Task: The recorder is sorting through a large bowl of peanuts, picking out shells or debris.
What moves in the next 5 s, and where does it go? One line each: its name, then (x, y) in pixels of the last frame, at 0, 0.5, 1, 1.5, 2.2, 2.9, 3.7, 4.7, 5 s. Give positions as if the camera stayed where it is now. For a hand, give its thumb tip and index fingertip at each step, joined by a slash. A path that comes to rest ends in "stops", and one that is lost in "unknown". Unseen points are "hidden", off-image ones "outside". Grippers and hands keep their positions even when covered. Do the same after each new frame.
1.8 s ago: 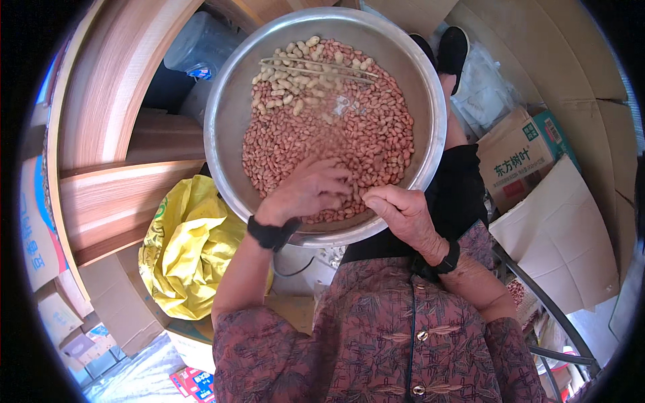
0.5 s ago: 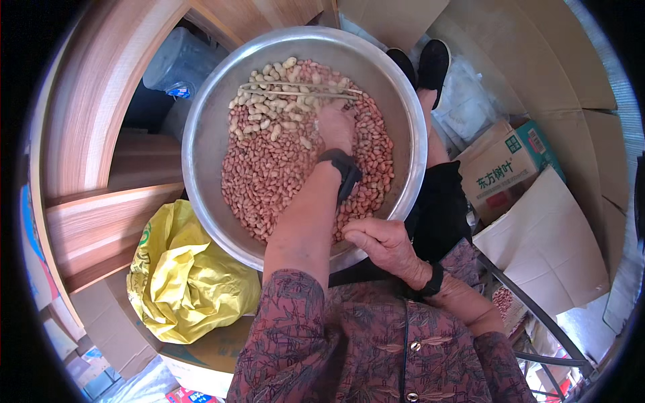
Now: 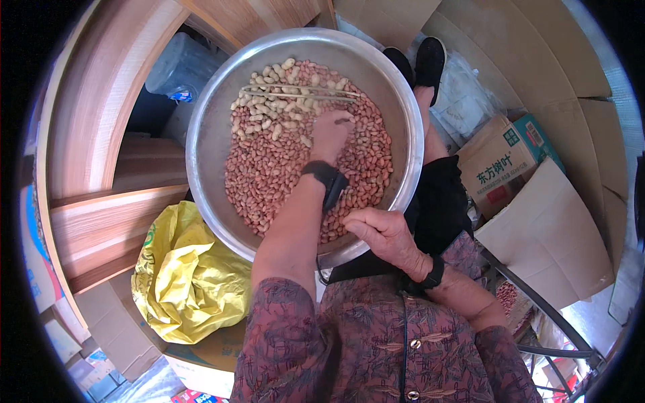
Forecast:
left hand: (352, 123)/(351, 118) (344, 171)/(347, 161) (353, 204)/(361, 193) (308, 216)/(332, 212) (94, 244)/(101, 237) (186, 182)/(203, 169) (311, 145)/(314, 134) (379, 152)/(376, 139) (331, 195)/(332, 186)
right hand: (351, 226)/(348, 221) (378, 178)/(363, 185) (381, 172)/(342, 188) (336, 201)/(311, 206) (348, 210)/(345, 204) (366, 190)/(363, 182) (366, 217)/(360, 214) (365, 226)/(356, 217) (363, 225)/(355, 219)

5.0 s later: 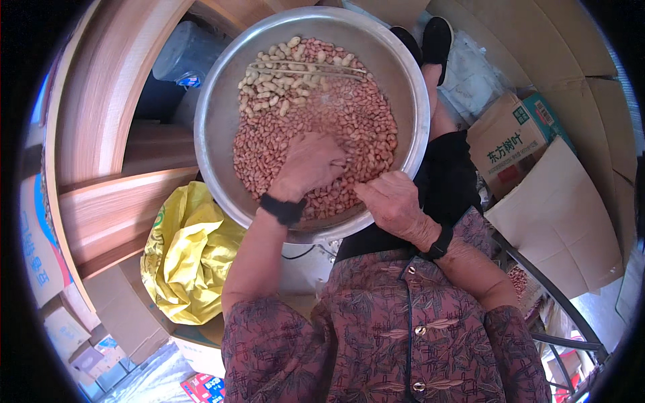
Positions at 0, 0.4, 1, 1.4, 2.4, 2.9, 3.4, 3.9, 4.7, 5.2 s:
large steel bowl of peanuts: (311, 124) (313, 123) (315, 119) (315, 120) (302, 127) (300, 133) stops
handful of shelled peanuts: hidden hidden hidden hidden (301, 142) (304, 162) (307, 168) (314, 163) (308, 152) (309, 159)
left hand: (338, 169)/(340, 160) (325, 122)/(326, 113) (366, 106)/(363, 109) (379, 117)/(382, 119) (281, 127)/(291, 119) (278, 151)/(288, 136) (280, 158)/(293, 139) (289, 150)/(304, 128) (283, 149)/(302, 129) (278, 149)/(297, 127)
right hand: (370, 196)/(362, 190) (371, 194)/(363, 187) (372, 201)/(363, 188) (372, 201)/(363, 189) (374, 186)/(370, 182) (360, 168)/(353, 154) (334, 165)/(318, 146) (351, 160)/(337, 148) (311, 203)/(294, 176) (328, 178)/(318, 159)

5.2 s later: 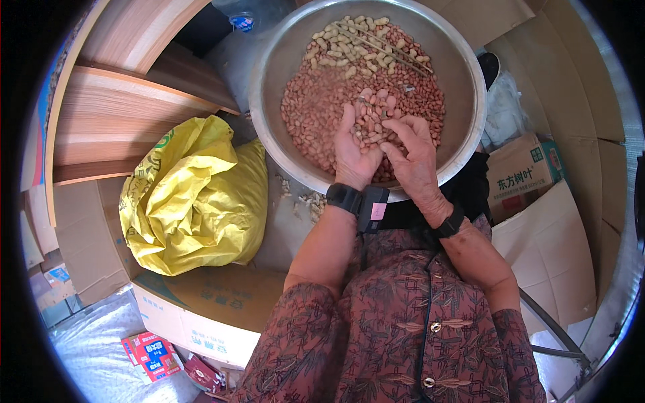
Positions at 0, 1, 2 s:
right hand: (387, 145)/(387, 123) (424, 119)/(414, 118) (398, 143)/(393, 124)

